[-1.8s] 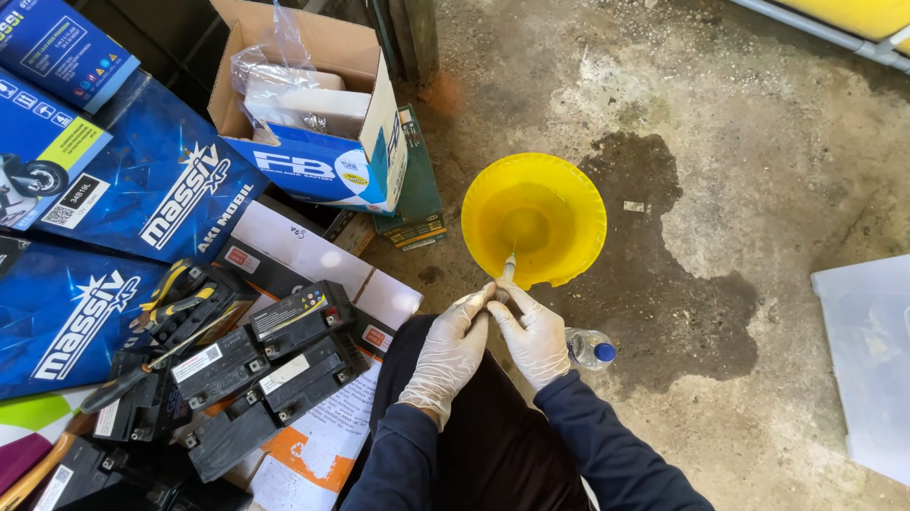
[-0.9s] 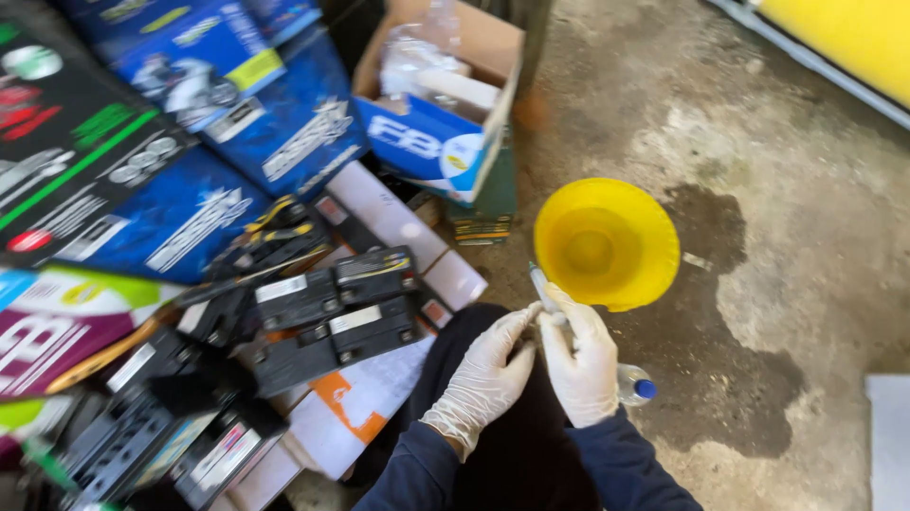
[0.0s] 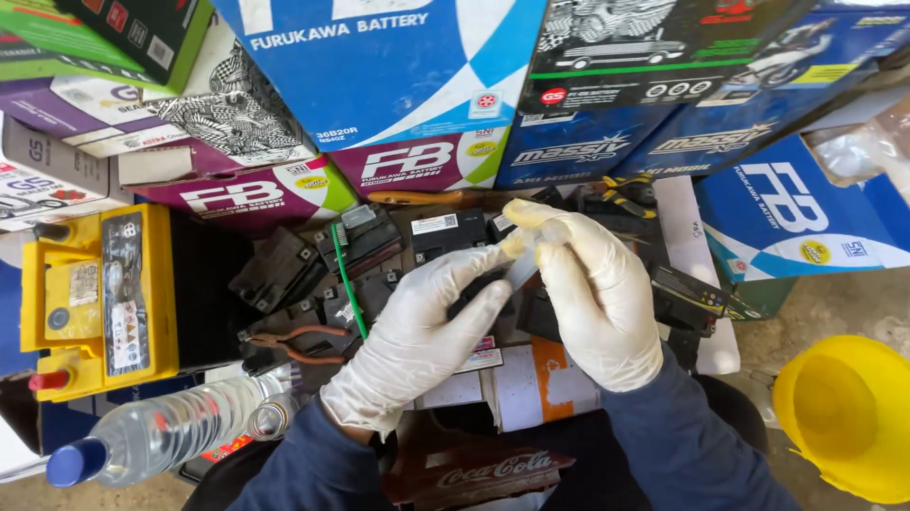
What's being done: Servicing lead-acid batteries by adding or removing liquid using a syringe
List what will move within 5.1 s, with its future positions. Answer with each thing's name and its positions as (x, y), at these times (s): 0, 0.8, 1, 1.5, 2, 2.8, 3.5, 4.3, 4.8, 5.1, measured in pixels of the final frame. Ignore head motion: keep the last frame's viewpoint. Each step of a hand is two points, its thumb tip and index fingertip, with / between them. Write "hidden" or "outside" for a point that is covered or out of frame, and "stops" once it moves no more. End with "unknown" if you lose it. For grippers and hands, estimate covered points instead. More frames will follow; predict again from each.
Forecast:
clear plastic syringe: (529, 261) (502, 245) (504, 246) (472, 249) (474, 243) (460, 253) (469, 253) (478, 238) (475, 224) (478, 239)
left hand: (505, 291)/(512, 248) (491, 271)/(503, 232) (494, 274)/(504, 229) (481, 273)/(493, 255) (478, 269)/(491, 245) (479, 278)/(481, 252) (486, 276)/(489, 241) (491, 270)/(498, 237) (479, 248)/(499, 224) (473, 222)/(500, 202)
right hand: (555, 240)/(528, 207) (517, 226)/(494, 202) (516, 227)/(496, 201) (473, 244)/(453, 227) (477, 240)/(461, 220) (465, 253)/(441, 232) (472, 249)/(450, 226) (478, 230)/(467, 217) (472, 218)/(458, 206) (477, 214)/(451, 198)

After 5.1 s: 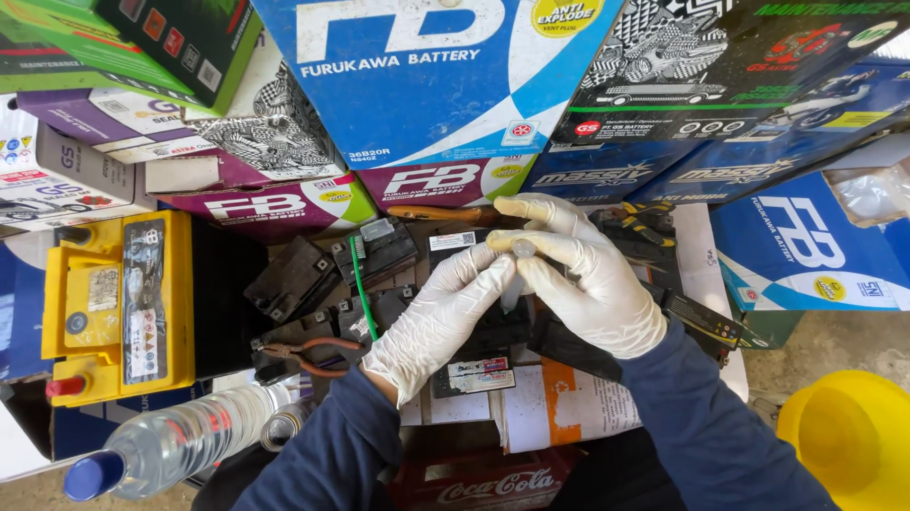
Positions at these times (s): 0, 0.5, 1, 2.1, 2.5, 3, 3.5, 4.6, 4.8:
clear plastic syringe: (516, 278) (512, 280) (514, 277) (519, 267) (514, 266) (521, 272) (560, 307) outside outside
left hand: (512, 261)/(538, 240) (516, 256)/(540, 247) (511, 284)/(525, 245) (516, 252)/(543, 274) (508, 256)/(535, 280) (520, 246)/(532, 282) (554, 291)/(588, 318) outside outside
right hand: (517, 255)/(492, 236) (522, 256)/(494, 229) (522, 255)/(491, 240) (521, 230)/(512, 213) (516, 229)/(497, 220) (527, 251)/(516, 221) (636, 383)/(644, 323) outside outside/(885, 507)

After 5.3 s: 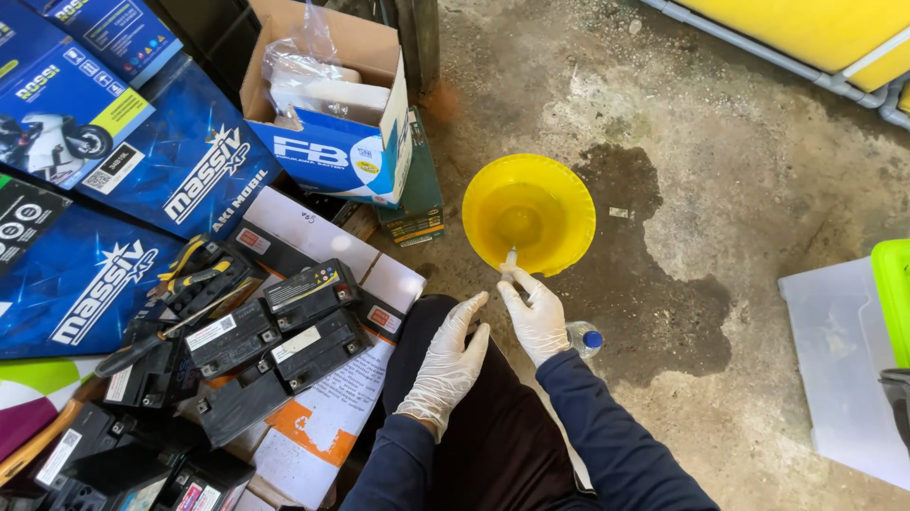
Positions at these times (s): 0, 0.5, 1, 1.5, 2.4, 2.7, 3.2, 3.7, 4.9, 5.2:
clear plastic syringe: (509, 267) (411, 292) outside outside outside outside outside outside outside outside
left hand: (486, 328)/(486, 294) (350, 435)/(354, 394) outside outside/(32, 471) outside outside outside outside outside outside
right hand: (497, 284)/(504, 267) (428, 312)/(421, 288) outside outside outside outside outside outside outside outside

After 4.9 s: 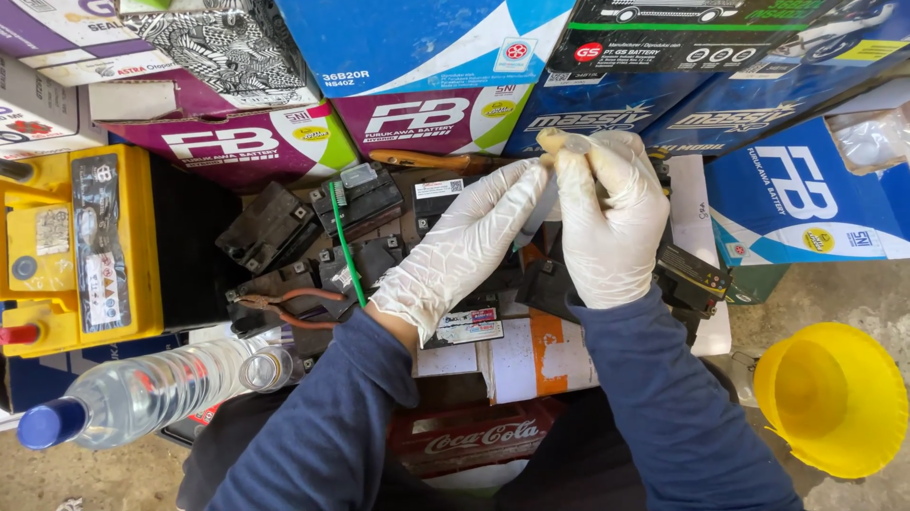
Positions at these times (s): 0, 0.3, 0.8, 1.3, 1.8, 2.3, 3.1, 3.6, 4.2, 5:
clear plastic syringe: (543, 203) (540, 207) (534, 210) (526, 212) (532, 202) (532, 194) (534, 192) (535, 193) (536, 191) (540, 184)
left hand: (548, 187)/(563, 163) (547, 175)/(559, 150) (547, 180)/(560, 156) (533, 175)/(544, 156) (544, 171)/(551, 150) (545, 168)/(553, 148) (541, 168)/(551, 149) (537, 168)/(550, 149) (537, 170)/(550, 151) (542, 170)/(562, 157)
right hand: (566, 145)/(561, 129) (558, 158)/(550, 139) (537, 163)/(525, 148) (528, 157)/(518, 145) (539, 137)/(527, 122) (539, 123)/(532, 113) (539, 123)/(533, 110) (539, 125)/(534, 111) (543, 122)/(535, 110) (550, 103)/(542, 93)

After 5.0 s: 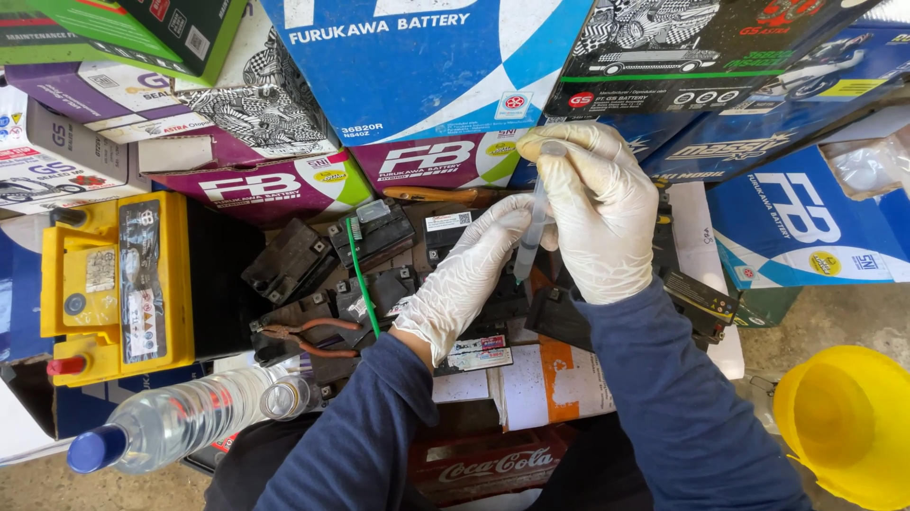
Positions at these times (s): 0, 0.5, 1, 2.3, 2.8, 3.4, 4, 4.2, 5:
clear plastic syringe: (535, 221) (535, 220) (534, 219) (545, 218) (546, 217) stops
left hand: (536, 209)/(555, 195) (537, 203)/(553, 187) (531, 208)/(553, 201) (548, 208)/(566, 199) (544, 208)/(567, 204) (544, 208)/(576, 210) (546, 209)/(578, 214) (547, 209)/(580, 214) (547, 213)/(585, 217)
right hand: (539, 152)/(532, 143) (541, 153)/(534, 145) (549, 150)/(533, 145) (558, 150)/(550, 141) (557, 146)/(549, 137) (568, 139)/(557, 130) (571, 129)/(560, 124) (572, 129)/(559, 123) (574, 135)/(564, 129)

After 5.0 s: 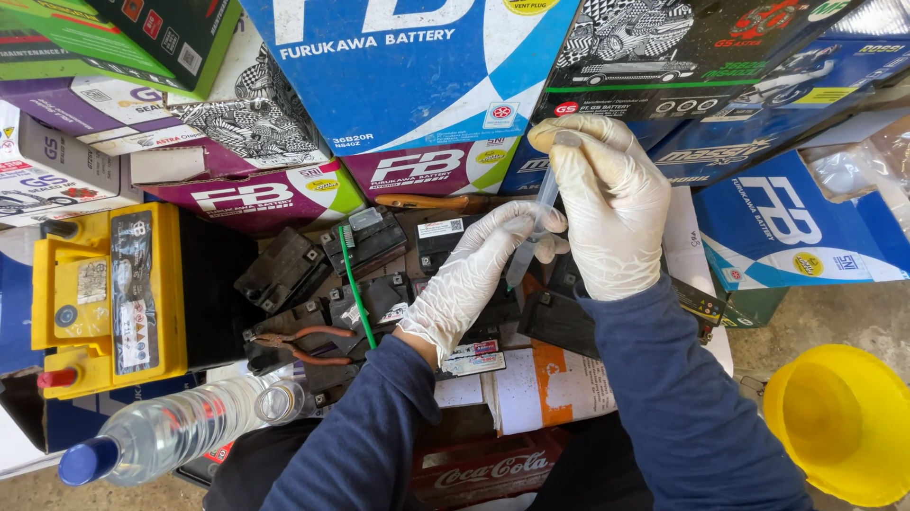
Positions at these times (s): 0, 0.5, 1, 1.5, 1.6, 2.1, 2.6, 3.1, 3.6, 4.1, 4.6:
clear plastic syringe: (537, 220) (541, 220) (544, 225) (588, 242) (652, 295) outside outside (847, 487) (835, 474) (838, 473) (840, 481)
left hand: (533, 218)/(569, 222) (535, 221)/(561, 231) (538, 231)/(563, 239) (591, 261)/(613, 274) (657, 316)/(676, 332) outside outside (837, 485)/(817, 473) (828, 493)/(809, 473) (821, 491)/(810, 475) (817, 458)/(787, 457)
right hand: (555, 143)/(546, 137) (566, 155)/(543, 138) (573, 172)/(551, 150) (680, 383)/(699, 322) (717, 453)/(730, 372) outside outside/(889, 498) (787, 492)/(840, 465) (768, 481)/(811, 456) (779, 488)/(826, 457) (810, 481)/(840, 462)

